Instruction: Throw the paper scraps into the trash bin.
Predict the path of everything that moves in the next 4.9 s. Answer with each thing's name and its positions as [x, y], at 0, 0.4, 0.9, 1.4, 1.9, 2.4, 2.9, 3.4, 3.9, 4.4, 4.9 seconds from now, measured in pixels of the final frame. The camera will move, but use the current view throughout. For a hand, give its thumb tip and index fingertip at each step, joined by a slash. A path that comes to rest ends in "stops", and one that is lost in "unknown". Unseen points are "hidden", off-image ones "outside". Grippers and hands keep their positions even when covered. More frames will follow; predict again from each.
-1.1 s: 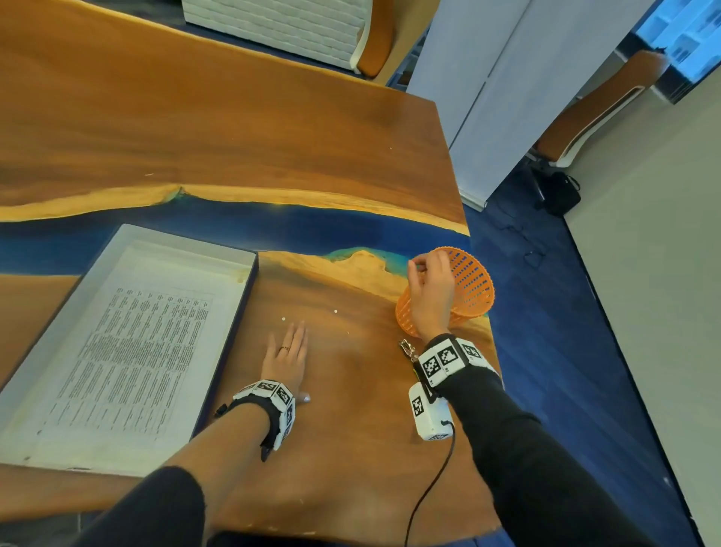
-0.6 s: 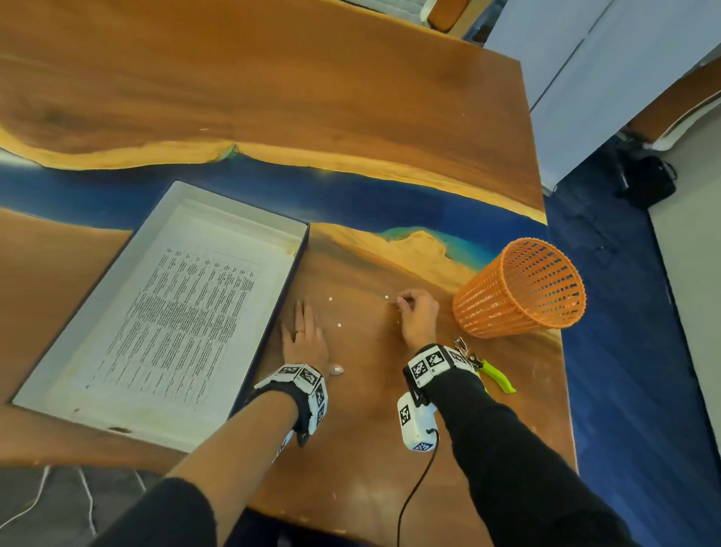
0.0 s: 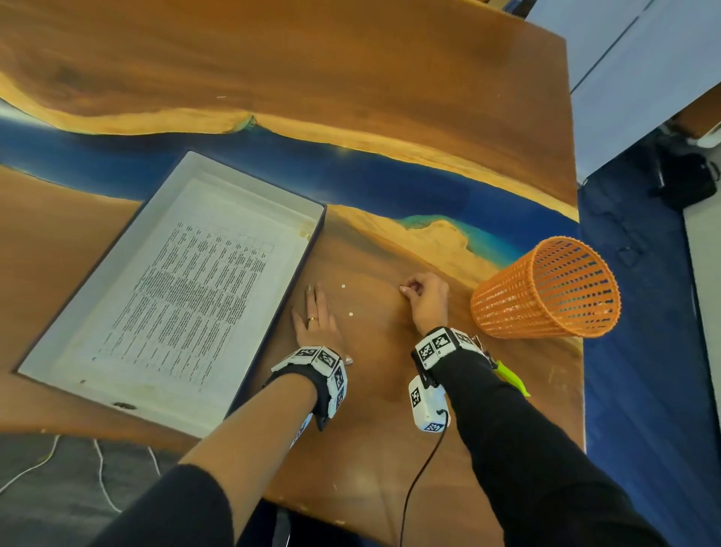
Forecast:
left hand: [345, 354]/[319, 297] [346, 353]/[319, 295] [351, 324]/[343, 296] [354, 319]/[350, 318] [349, 317]/[343, 317] [347, 313]/[341, 313] [343, 320]/[339, 322] [347, 310]/[341, 312] [432, 248]/[426, 242] [566, 274]/[568, 271] [574, 279]/[568, 273]
right hand: [403, 287]/[403, 287] [403, 286]/[402, 289] [405, 298]/[403, 298] [408, 302]/[405, 304] [409, 303]/[407, 304] [411, 307]/[407, 308] [410, 306]/[407, 308] [409, 307]/[406, 309] [460, 258]/[457, 259] [585, 304]/[586, 299] [598, 291]/[589, 298]

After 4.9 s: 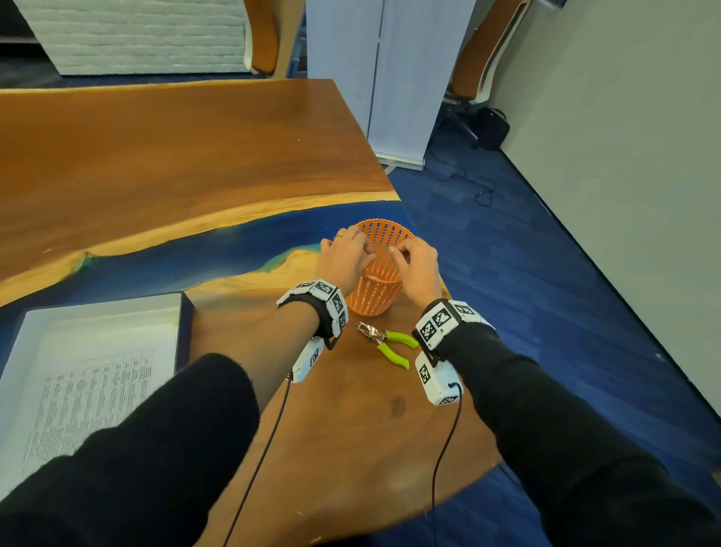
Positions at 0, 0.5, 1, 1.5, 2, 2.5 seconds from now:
left hand: [373, 249]/[370, 247] [249, 339]/[236, 329] [242, 392]/[204, 358] [242, 392]/[207, 362] [242, 392]/[204, 360] [283, 377]/[262, 335]
right hand: [392, 248]/[392, 255] [269, 308]/[274, 314] [231, 349]/[232, 346] [235, 346]/[238, 345] [237, 338]/[238, 338] [305, 246]/[304, 248]

